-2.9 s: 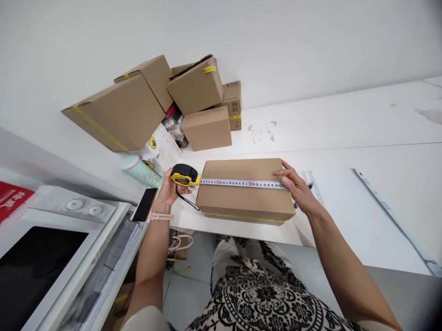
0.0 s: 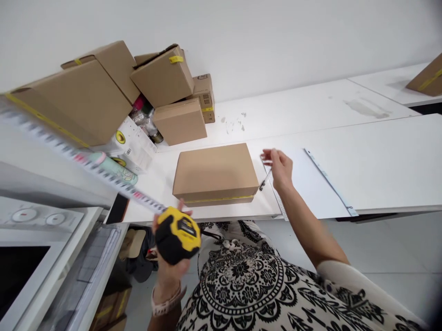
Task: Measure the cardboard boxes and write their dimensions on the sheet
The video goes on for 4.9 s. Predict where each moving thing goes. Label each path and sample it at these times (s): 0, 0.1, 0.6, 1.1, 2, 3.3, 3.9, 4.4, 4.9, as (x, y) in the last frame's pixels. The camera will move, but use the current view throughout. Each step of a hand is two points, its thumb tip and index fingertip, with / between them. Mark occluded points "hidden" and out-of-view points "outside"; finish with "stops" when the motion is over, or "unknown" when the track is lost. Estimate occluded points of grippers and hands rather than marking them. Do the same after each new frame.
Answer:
yellow and black tape measure: (178, 235) (163, 222) (152, 202) (211, 236) (218, 240) (218, 197) (226, 215) (147, 191) (150, 181)
flat cardboard box with yellow tape: (215, 174) (215, 174) (220, 174) (204, 164) (202, 163) (202, 163) (202, 163) (202, 163) (206, 166)
left hand: (182, 245)/(161, 208) (171, 229)/(152, 203) (145, 214)/(145, 185) (205, 253)/(209, 205) (203, 236)/(229, 223) (219, 187)/(233, 187) (233, 242)/(216, 176) (150, 196)/(139, 177) (145, 185)/(145, 170)
right hand: (271, 146)/(261, 153) (270, 171)/(261, 176) (257, 164)/(261, 151) (237, 147)/(238, 136) (220, 136)/(223, 138) (220, 137)/(222, 140) (237, 147)/(220, 160) (245, 189)/(247, 174) (240, 176)/(243, 160)

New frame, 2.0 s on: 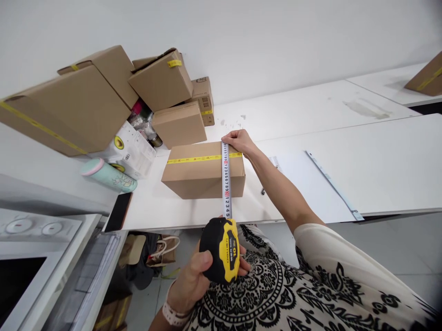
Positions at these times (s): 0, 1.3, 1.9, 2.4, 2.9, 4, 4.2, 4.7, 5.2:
yellow and black tape measure: (221, 249) (220, 204) (229, 225) (146, 199) (150, 188) (187, 165) stops
black and clear pen: (264, 188) (264, 188) (264, 188) (264, 188) (264, 188) (311, 157) (312, 171) (314, 190) (318, 182)
left hand: (206, 249)/(233, 232) (222, 196)/(236, 194) (238, 256)/(218, 183) (149, 205)/(138, 185) (144, 194)/(144, 177) (262, 214)/(272, 197) (291, 228)/(293, 201) (280, 213)/(292, 200) (281, 213)/(292, 198)
right hand: (220, 140)/(224, 142) (221, 141)/(223, 144) (240, 155)/(223, 168) (248, 194)/(248, 179) (242, 181)/(244, 164) (299, 162)/(295, 158) (311, 160)/(303, 171) (292, 183)/(295, 182) (291, 185)/(299, 190)

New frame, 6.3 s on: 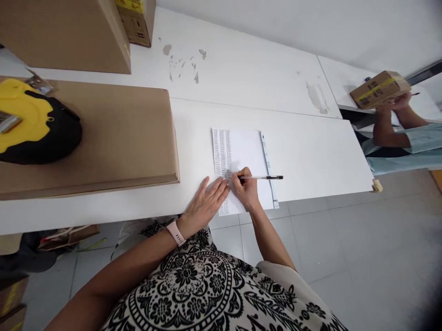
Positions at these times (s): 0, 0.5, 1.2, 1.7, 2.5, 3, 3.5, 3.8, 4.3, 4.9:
yellow and black tape measure: (32, 122) (32, 122) (32, 122) (32, 122) (32, 122) (32, 122) (32, 122) (32, 122) (32, 122) (30, 184)
black and clear pen: (258, 177) (258, 176) (258, 176) (259, 176) (260, 176) (260, 176) (260, 176) (263, 182) (224, 182) (224, 182)
right hand: (232, 173)/(237, 180) (233, 174)/(238, 180) (234, 173)/(239, 180) (234, 173)/(239, 179) (234, 173)/(240, 180) (234, 172)/(241, 179) (235, 173)/(240, 179) (241, 169)/(241, 170) (249, 172)/(250, 155) (189, 202)/(185, 195)

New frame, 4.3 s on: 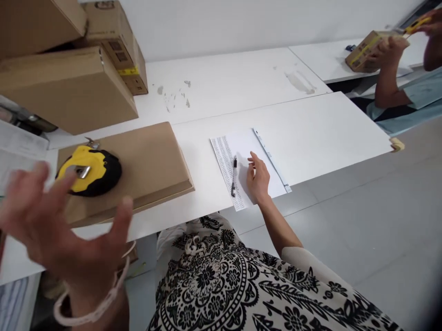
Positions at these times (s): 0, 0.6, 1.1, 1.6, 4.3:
yellow and black tape measure: (90, 170) (105, 205) (150, 249) outside outside
left hand: (136, 202)/(75, 175) (87, 241)/(64, 197) (122, 298)/(132, 235) unknown
right hand: (252, 166)/(248, 152) (206, 201)/(201, 196) (164, 224)/(175, 228) (181, 153)/(197, 162) (167, 161)/(172, 162)

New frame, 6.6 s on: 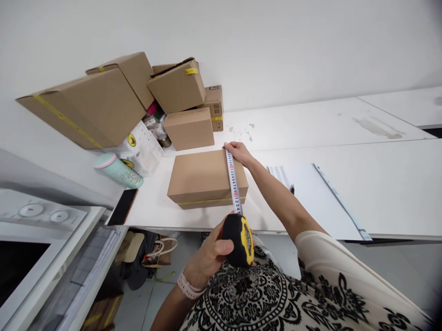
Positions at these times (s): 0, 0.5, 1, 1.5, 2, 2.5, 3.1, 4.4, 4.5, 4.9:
yellow and black tape measure: (238, 240) (170, 218) (181, 219) (227, 260) (241, 259) (241, 263) (236, 260) (183, 169) (185, 175) (185, 175)
black and clear pen: (292, 190) (292, 190) (292, 190) (292, 190) (292, 190) (292, 190) (292, 190) (300, 198) (321, 174) (328, 197)
left hand: (233, 247)/(241, 217) (162, 226)/(164, 202) (154, 229)/(176, 187) (209, 263)/(232, 227) (227, 262)/(247, 228) (226, 265)/(244, 228) (220, 259)/(239, 221) (204, 164)/(202, 156) (219, 180)/(212, 158) (283, 239)/(296, 214)
right hand: (222, 143)/(226, 151) (254, 184)/(249, 187) (242, 171)/(242, 158) (233, 143)/(229, 144) (223, 148)/(226, 151) (223, 149)/(228, 152) (223, 149)/(228, 153) (301, 188)/(295, 184) (312, 187)/(305, 182) (306, 190)/(299, 195)

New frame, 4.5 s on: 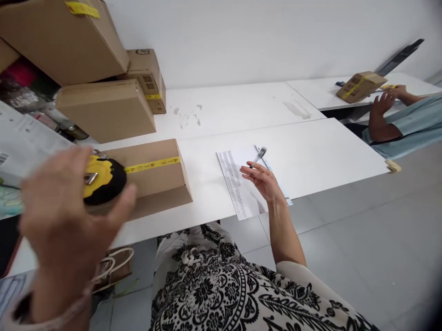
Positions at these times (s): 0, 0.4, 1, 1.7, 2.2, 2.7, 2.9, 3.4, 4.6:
black and clear pen: (256, 159) (263, 179) (268, 184) stops
left hand: (138, 189)/(120, 160) (233, 222)/(242, 197) (233, 209)/(242, 197) stops
right hand: (251, 172)/(246, 167) (248, 174)/(243, 179) (243, 181)/(251, 185) (242, 184)/(250, 188) (243, 183)/(251, 188) stops

